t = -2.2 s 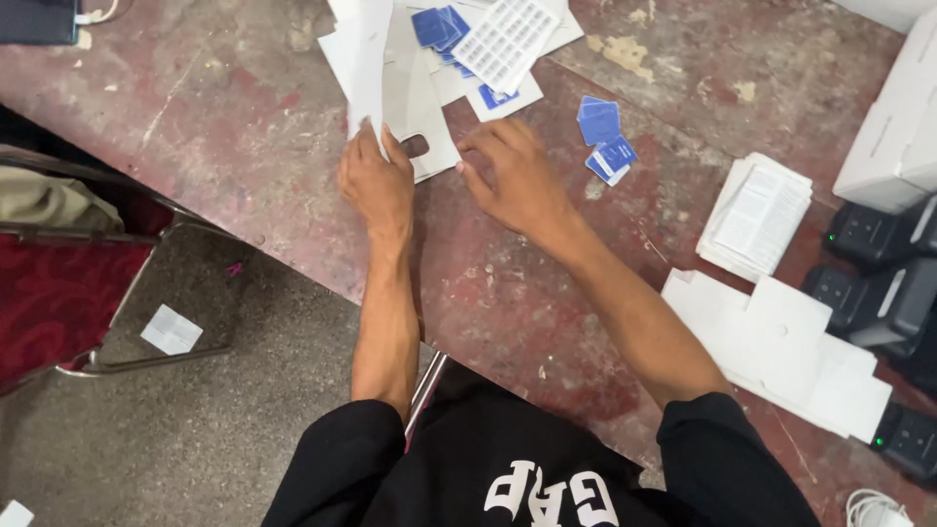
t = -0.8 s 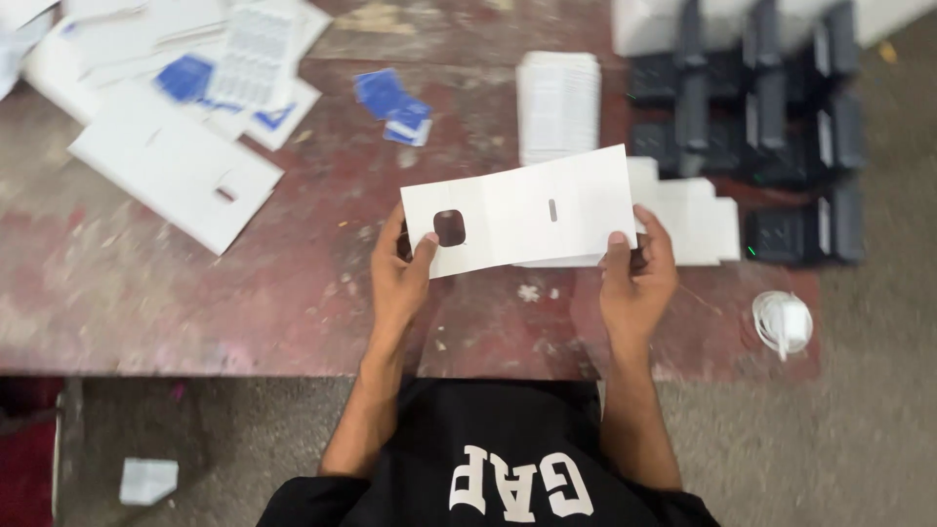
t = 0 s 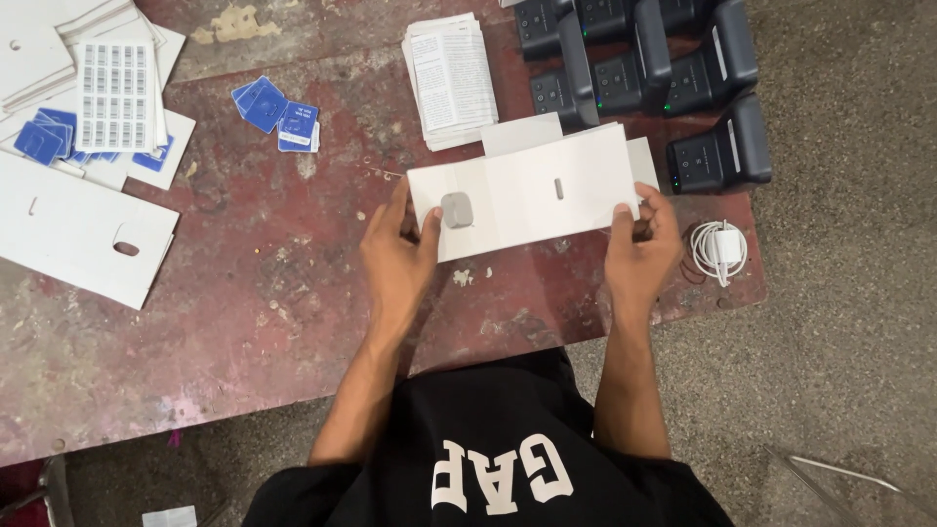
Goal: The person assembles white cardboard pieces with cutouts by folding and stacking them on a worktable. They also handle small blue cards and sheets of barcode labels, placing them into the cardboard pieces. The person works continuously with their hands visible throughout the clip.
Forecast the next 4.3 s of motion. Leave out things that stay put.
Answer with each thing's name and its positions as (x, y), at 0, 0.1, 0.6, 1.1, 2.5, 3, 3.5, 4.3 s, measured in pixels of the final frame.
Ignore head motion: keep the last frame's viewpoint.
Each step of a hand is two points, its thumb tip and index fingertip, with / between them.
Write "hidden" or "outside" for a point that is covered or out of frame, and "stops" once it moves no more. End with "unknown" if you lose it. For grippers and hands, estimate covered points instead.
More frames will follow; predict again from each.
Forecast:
white cardboard piece with cutouts: (73, 227) (73, 227) (73, 227) (73, 227) (68, 216) (15, 228) (193, 183) (239, 261)
left hand: (436, 213)/(405, 173) (442, 209)/(405, 171) (444, 211)/(395, 183) (446, 210)/(398, 182) (80, 223)/outside outside (199, 218)/(185, 198) (189, 276)/(196, 260)
right hand: (620, 208)/(635, 186) (623, 199)/(638, 178) (608, 194)/(657, 164) (611, 190)/(652, 164) (256, 160)/(248, 152) (284, 186)/(279, 178) (265, 197)/(248, 164) (321, 228)/(306, 225)

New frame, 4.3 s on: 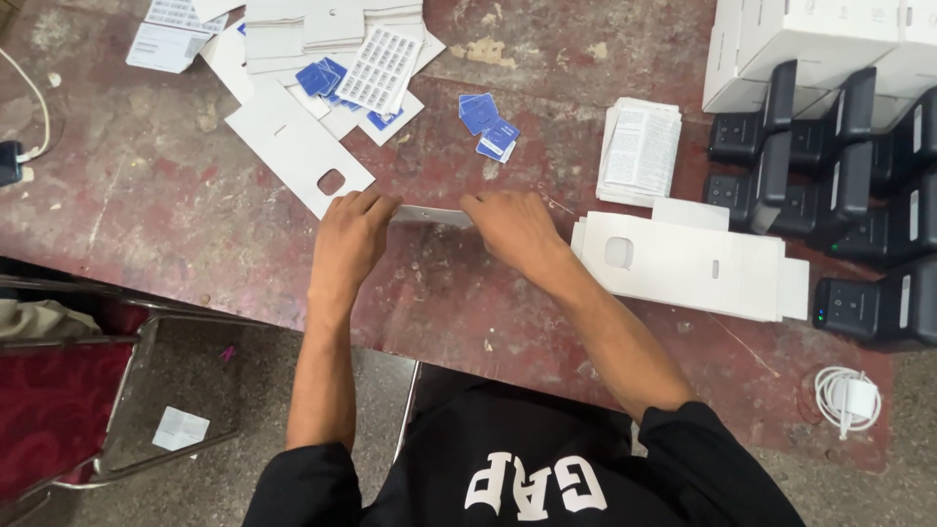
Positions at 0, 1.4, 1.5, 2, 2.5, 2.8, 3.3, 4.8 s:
white cardboard piece with cutouts: (432, 215) (720, 271) (718, 269) (688, 262) (685, 258) (686, 251) (674, 266) (674, 266)
white cardboard piece with cutouts: (297, 149) (297, 149) (297, 149) (297, 149) (297, 149) (297, 149) (301, 148) (456, 193)
left hand: (385, 211)/(395, 202) (623, 217)/(615, 186) (621, 218)/(613, 187) (594, 221)/(590, 198) (593, 221)/(593, 199) (577, 206)/(566, 181) (388, 162)/(347, 153) (378, 232)/(369, 216)
right hand: (488, 222)/(478, 214) (773, 270)/(804, 258) (768, 267)/(803, 255) (751, 266)/(778, 254) (754, 265)/(785, 256) (742, 243)/(759, 234) (499, 203)/(503, 189) (536, 190)/(563, 158)

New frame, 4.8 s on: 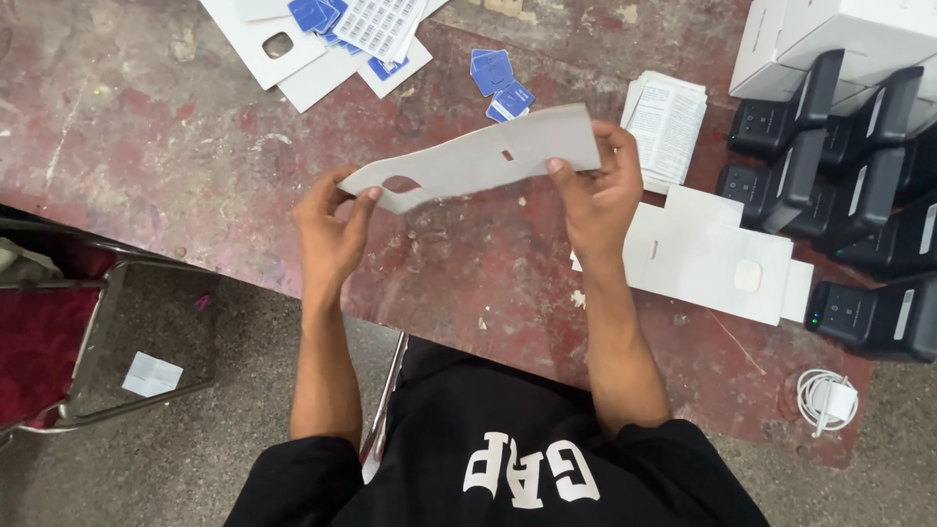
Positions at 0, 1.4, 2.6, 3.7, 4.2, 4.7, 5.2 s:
white cardboard piece with cutouts: (471, 158) (682, 276) (671, 253) (705, 261) stops
white cardboard piece with cutouts: (255, 26) (255, 26) (255, 26) outside outside (251, 46) (451, 146)
left hand: (372, 190)/(363, 171) (621, 240)/(613, 183) (601, 202)/(579, 158) (322, 42)/(281, 23) (336, 64)/(301, 48) (277, 111)/(262, 98) (377, 197)/(398, 201)
right hand: (554, 158)/(588, 123) (793, 315)/(817, 308) (773, 270)/(806, 256) (437, 171)/(435, 154) (412, 192)/(407, 174) (412, 175)/(412, 162) (500, 143)/(504, 123)

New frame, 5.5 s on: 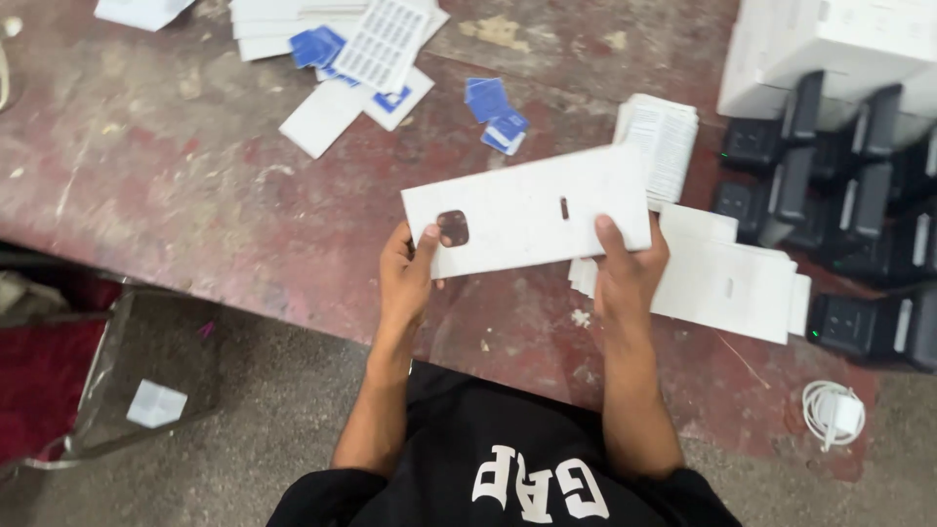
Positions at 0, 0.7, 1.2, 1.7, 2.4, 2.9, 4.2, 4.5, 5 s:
white cardboard piece with cutouts: (527, 211) (748, 281) (724, 277) (743, 283) (720, 278) (721, 277) (698, 277) (715, 273) (715, 273)
left hand: (433, 228)/(443, 228) (620, 263)/(606, 203) (617, 257)/(605, 206) (667, 312)/(665, 218) (639, 315)/(704, 224) (647, 324)/(713, 224) (615, 263)/(590, 218) (688, 288)/(684, 225) (711, 293)/(717, 228)
right hand: (603, 220)/(612, 198) (778, 310)/(823, 299) (761, 301)/(795, 289) (799, 321)/(837, 311) (742, 335)/(784, 258) (740, 348)/(796, 258) (785, 317)/(825, 307) (731, 340)/(731, 334) (656, 318)/(662, 309)

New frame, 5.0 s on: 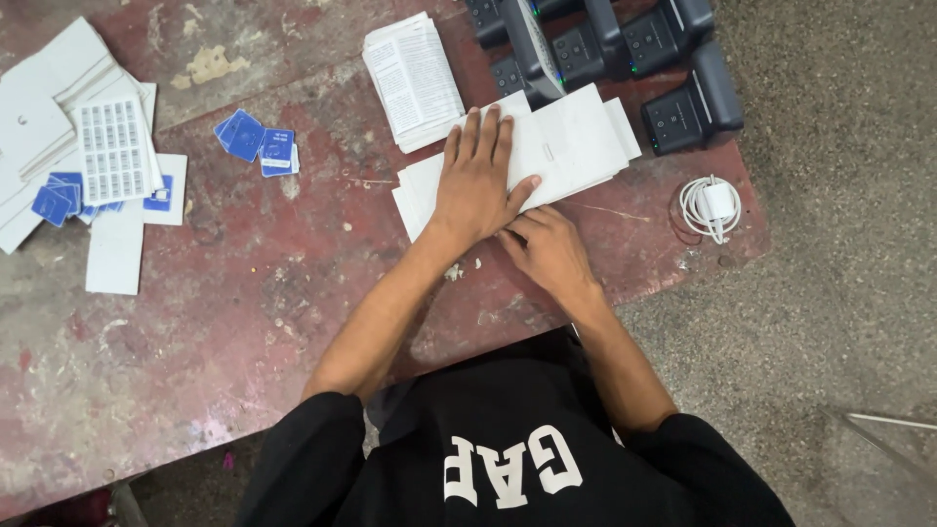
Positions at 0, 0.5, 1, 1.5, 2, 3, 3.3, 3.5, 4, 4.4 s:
small bunch of blue cards: (240, 135) (240, 135) (240, 135) (240, 135) (240, 135) (240, 135) (240, 135) (251, 135) (217, 176) (297, 250)
left hand: (536, 180)/(503, 119) (536, 179)/(507, 119) (537, 178)/(507, 116) (499, 128)/(455, 78) (480, 119)/(430, 84) (272, 156)/(235, 137) (270, 138)/(238, 118) (277, 135)/(254, 123) (257, 177)/(253, 177) (341, 247)/(343, 243)
right hand: (501, 235)/(502, 223) (526, 197)/(553, 131) (524, 207)/(550, 140) (520, 206)/(548, 140) unknown

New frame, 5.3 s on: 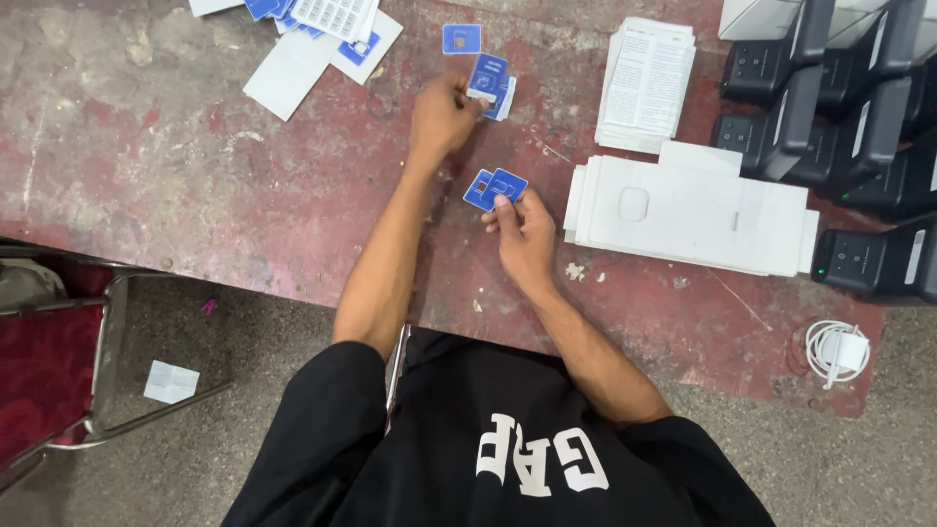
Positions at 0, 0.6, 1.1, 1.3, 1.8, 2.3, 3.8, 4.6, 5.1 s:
small bunch of blue cards: (498, 189) (502, 103) (507, 99) (509, 100) (497, 104) (488, 100) (485, 108) (508, 105) (519, 104)
small blue card with barcode: (489, 79) (449, 67) (477, 85) (477, 92) (478, 101) hidden hidden hidden hidden
left hand: (482, 101)/(470, 93) (452, 83)/(459, 83) (459, 98)/(465, 108) (469, 107)/(468, 115) (473, 112)/(470, 111) (476, 113)/(478, 112) (473, 111)/(478, 110) (472, 109)/(473, 93) (475, 98)/(464, 88)
right hand: (499, 195)/(493, 193) (503, 111)/(498, 103) (504, 115)/(504, 103) (506, 113)/(505, 101) (498, 112)/(497, 108) (496, 113)/(488, 109) (499, 119)/(513, 92) (519, 114)/(524, 99) (528, 114)/(533, 101)

